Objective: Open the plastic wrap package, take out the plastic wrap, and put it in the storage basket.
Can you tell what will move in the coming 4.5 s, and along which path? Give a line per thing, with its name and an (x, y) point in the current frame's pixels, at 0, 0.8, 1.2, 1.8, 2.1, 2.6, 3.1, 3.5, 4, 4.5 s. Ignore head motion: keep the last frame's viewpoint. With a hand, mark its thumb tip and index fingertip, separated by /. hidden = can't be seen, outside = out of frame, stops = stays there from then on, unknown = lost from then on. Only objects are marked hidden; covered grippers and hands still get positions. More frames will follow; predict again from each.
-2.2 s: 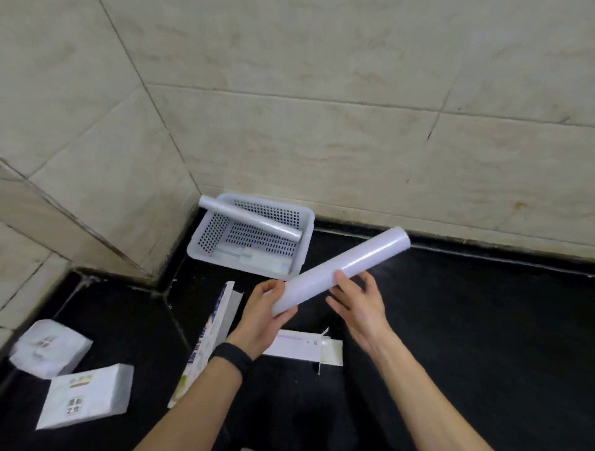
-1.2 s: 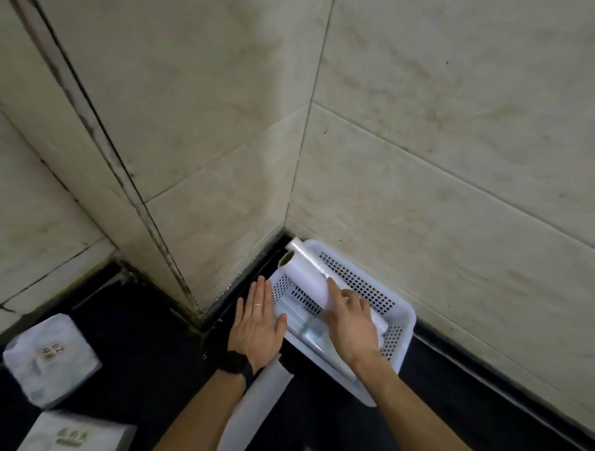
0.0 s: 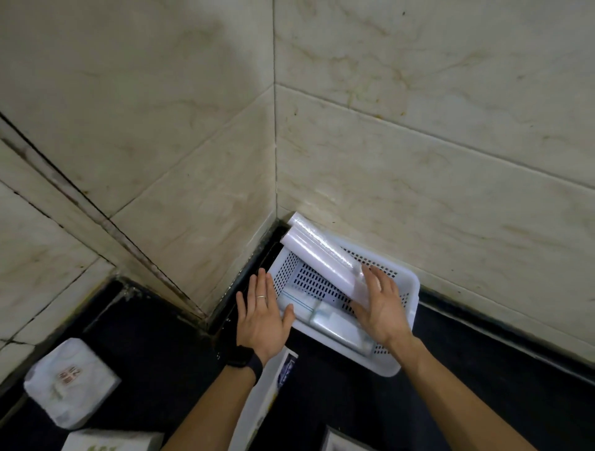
thick plastic wrap roll: (333, 271) (344, 275) (344, 275) (344, 275) (344, 275) (344, 275) (344, 275) (344, 275) (335, 270) (333, 258)
blue-striped zip bag bundle: (299, 303) (310, 311) (304, 283) (252, 289) (268, 283) (317, 307) (318, 315) (323, 318) (316, 314) (316, 314)
folded plastic bag bundle: (341, 329) (335, 326) (340, 312) (303, 303) (305, 300) hidden hidden hidden hidden hidden
left hand: (289, 306)/(268, 277) (299, 303)/(304, 296) (289, 280)/(293, 278) (242, 297)/(244, 291) (252, 296)/(259, 288) (304, 289)/(305, 290) (305, 308)/(322, 296) (310, 309)/(325, 297) (294, 288)/(281, 258) (296, 289)/(280, 262)
right hand: (354, 304)/(364, 267) (351, 336)/(354, 323) (363, 325)/(359, 307) (314, 310)/(314, 301) (320, 309)/(320, 292) (384, 342)/(402, 317) (387, 344)/(421, 312) (385, 343)/(421, 314) (346, 298)/(362, 269) (345, 292)/(353, 268)

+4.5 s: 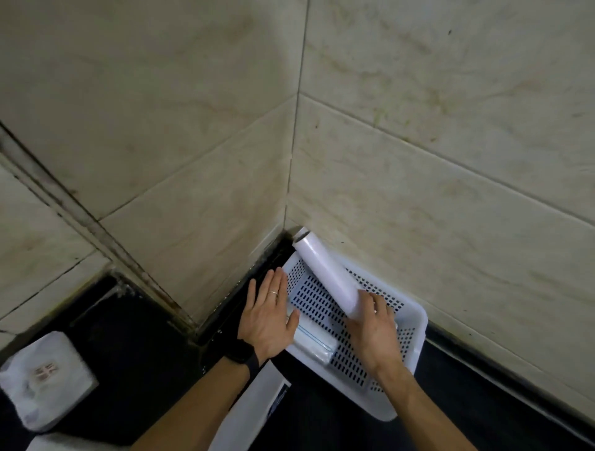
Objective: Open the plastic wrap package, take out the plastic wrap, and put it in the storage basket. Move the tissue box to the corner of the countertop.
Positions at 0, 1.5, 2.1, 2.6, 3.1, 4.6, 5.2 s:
thin plastic wrap roll: (306, 232) (328, 295) (334, 296) (336, 289) stops
rectangular tissue pack: (70, 445) (70, 445) (70, 445) (70, 445) (70, 445) (129, 390) (120, 305)
left hand: (295, 309)/(281, 277) (320, 280)/(316, 278) (323, 281)/(318, 277) (306, 345)/(301, 319) outside outside (75, 415)/(72, 381)
right hand: (347, 319)/(358, 293) (385, 332)/(379, 299) (386, 344)/(431, 319) (395, 379)/(397, 351) outside (108, 448)/(124, 408) (102, 345)/(118, 302)

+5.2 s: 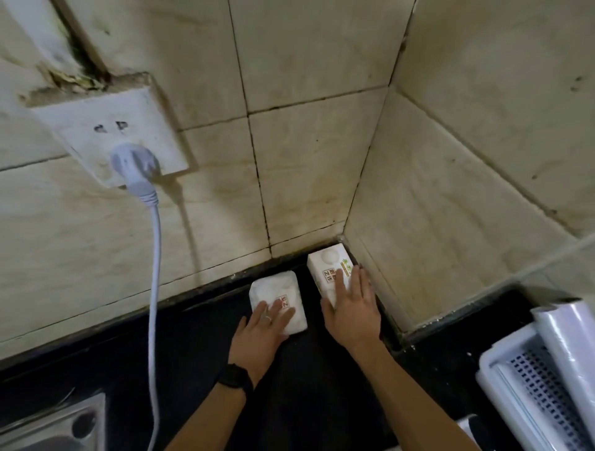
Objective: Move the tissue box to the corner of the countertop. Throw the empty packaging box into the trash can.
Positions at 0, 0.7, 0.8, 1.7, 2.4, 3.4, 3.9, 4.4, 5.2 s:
long white plastic wrap package: (465, 431) (465, 431) (465, 431) (465, 431) (465, 431) (465, 431) outside outside hidden
rectangular tissue pack: (333, 272) (339, 287) (339, 287) (339, 287) (339, 287) (339, 287) (339, 287) (339, 287) hidden
crumpled soft tissue pack: (278, 301) (299, 273) (313, 264) (337, 265) (338, 269) (338, 269) (338, 269) (338, 269) hidden
left hand: (286, 343)/(290, 315) (300, 298)/(311, 269) (311, 291)/(328, 261) (344, 304)/(356, 272) outside/(326, 404) outside outside outside unknown
right hand: (324, 301)/(343, 272) (336, 352)/(351, 320) (339, 382)/(356, 346) (342, 391)/(362, 353) outside outside outside outside unknown

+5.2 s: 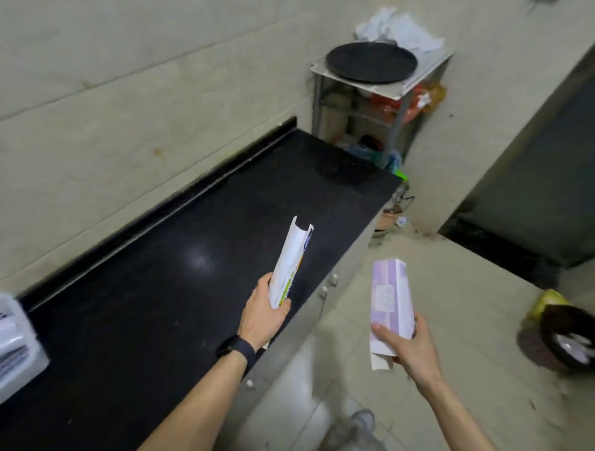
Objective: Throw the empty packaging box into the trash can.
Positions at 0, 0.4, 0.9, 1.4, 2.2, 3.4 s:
long white plastic wrap package: (286, 272) (441, 244) (557, 251) outside outside outside
purple and white carton: (391, 307) (531, 316) outside outside outside outside
left hand: (288, 300)/(277, 276) (433, 270)/(429, 249) (542, 268)/(542, 249) outside outside outside/(580, 316)
right hand: (374, 329)/(397, 316) (517, 325)/(540, 324) outside outside outside outside

